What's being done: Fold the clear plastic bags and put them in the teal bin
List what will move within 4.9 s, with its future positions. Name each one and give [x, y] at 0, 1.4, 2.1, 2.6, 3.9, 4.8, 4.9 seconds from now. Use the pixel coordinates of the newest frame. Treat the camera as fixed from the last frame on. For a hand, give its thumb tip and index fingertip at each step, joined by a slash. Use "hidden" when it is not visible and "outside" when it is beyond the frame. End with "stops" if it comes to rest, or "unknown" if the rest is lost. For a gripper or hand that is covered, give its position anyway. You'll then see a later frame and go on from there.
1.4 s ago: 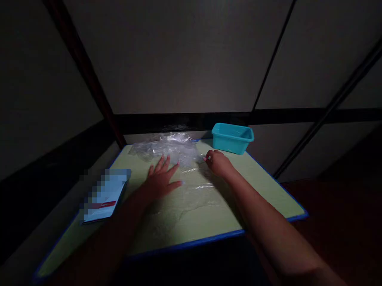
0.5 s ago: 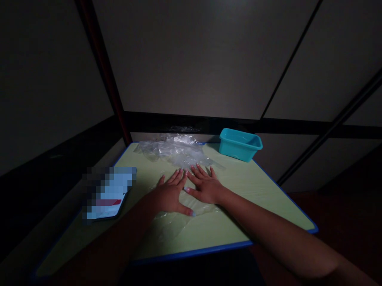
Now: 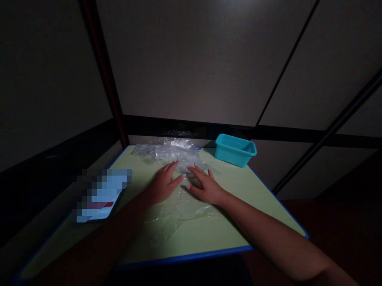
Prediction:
clear plastic bag: [180, 203] [177, 202] [184, 197] [183, 195] [190, 200] [187, 201] [187, 202]
left hand: [183, 176]/[180, 162] [163, 157]/[176, 168] [175, 160]/[182, 174] [184, 216]/[188, 171] [186, 207]/[185, 181] [181, 171]/[183, 171] [181, 171]/[183, 172]
right hand: [188, 188]/[187, 168] [183, 276]/[157, 231] [187, 214]/[172, 207] [189, 217]/[175, 196] [196, 185]/[194, 175] [193, 184]/[196, 180] [193, 185]/[196, 181]

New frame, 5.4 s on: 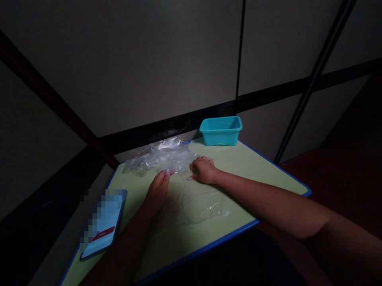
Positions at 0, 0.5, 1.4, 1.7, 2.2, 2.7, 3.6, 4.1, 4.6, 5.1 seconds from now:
left hand: [169, 171]/[175, 173] [167, 171]/[174, 173] [164, 171]/[172, 171] [157, 168]/[170, 169] [157, 168]/[174, 169] [159, 167]/[175, 177] [166, 169]/[179, 181] [167, 169]/[178, 182] [185, 192]/[187, 179] [187, 200]/[191, 186]
right hand: [189, 179]/[192, 171] [191, 179]/[192, 175] [192, 169]/[188, 167] [191, 169]/[186, 169] [189, 173]/[185, 173] [192, 166]/[195, 166] [192, 173]/[193, 172] [191, 200]/[181, 179] [192, 202]/[183, 180] [199, 197]/[188, 168]

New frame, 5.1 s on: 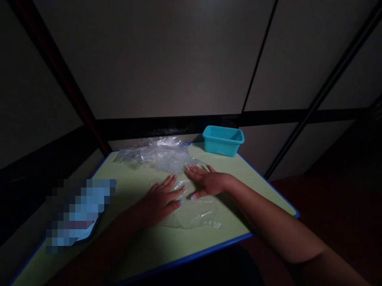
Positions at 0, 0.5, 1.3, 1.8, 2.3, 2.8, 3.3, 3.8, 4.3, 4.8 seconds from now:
left hand: [180, 202]/[185, 188] [178, 201]/[178, 181] [179, 202]/[178, 177] [178, 205]/[179, 181] [179, 207]/[179, 182] [178, 208]/[179, 183] [178, 205]/[178, 182] [180, 210]/[176, 181] [180, 214]/[177, 183] unknown
right hand: [192, 201]/[185, 170] [185, 208]/[178, 181] [184, 187]/[182, 165] [186, 186]/[185, 167] [186, 188]/[186, 168] [187, 186]/[187, 167] [186, 190]/[184, 168] [185, 192]/[181, 172] [185, 194]/[180, 176] [186, 190]/[182, 173]

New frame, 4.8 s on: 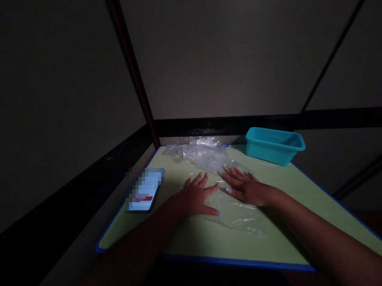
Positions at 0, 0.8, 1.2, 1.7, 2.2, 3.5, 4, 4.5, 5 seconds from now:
clear plastic bag: [223, 204] [220, 197] [220, 193] [220, 194] [220, 194] [222, 187] [223, 185] [224, 180] [224, 179]
right hand: [226, 191]/[222, 173] [258, 273]/[219, 232] [242, 255]/[215, 213] [246, 259]/[216, 223] [247, 250]/[223, 225] [247, 228]/[223, 207] [254, 214]/[227, 190] [244, 187]/[242, 187] [245, 187]/[247, 186]

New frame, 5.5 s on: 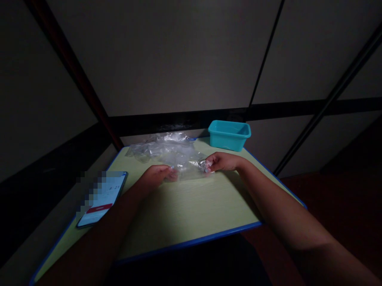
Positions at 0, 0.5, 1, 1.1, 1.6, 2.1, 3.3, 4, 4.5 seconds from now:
clear plastic bag: [189, 169] [190, 174] [191, 181] stops
left hand: [173, 168]/[176, 173] [176, 170]/[179, 176] [176, 177]/[176, 185] [175, 177]/[173, 186] [175, 174]/[172, 181] [175, 175]/[174, 181] [177, 180]/[173, 185] stops

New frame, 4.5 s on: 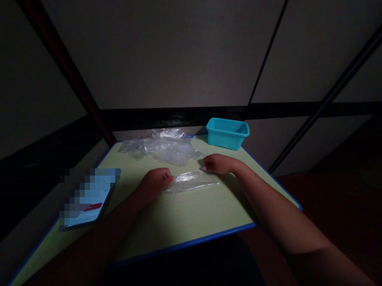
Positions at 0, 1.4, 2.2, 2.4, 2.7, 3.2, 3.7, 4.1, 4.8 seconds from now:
left hand: [173, 177]/[169, 183] [174, 177]/[167, 182] [172, 175]/[166, 181] [172, 174]/[165, 182] [172, 175]/[166, 181] [171, 173]/[162, 181] [169, 175]/[164, 178] [185, 187]/[185, 169] [189, 199]/[198, 184]
right hand: [204, 169]/[207, 171] [207, 167]/[210, 167] [205, 167]/[208, 168] [205, 167]/[207, 167] [207, 166]/[207, 168] [207, 167]/[208, 170] [207, 165]/[207, 168] [207, 165]/[207, 166] [204, 163]/[207, 160]

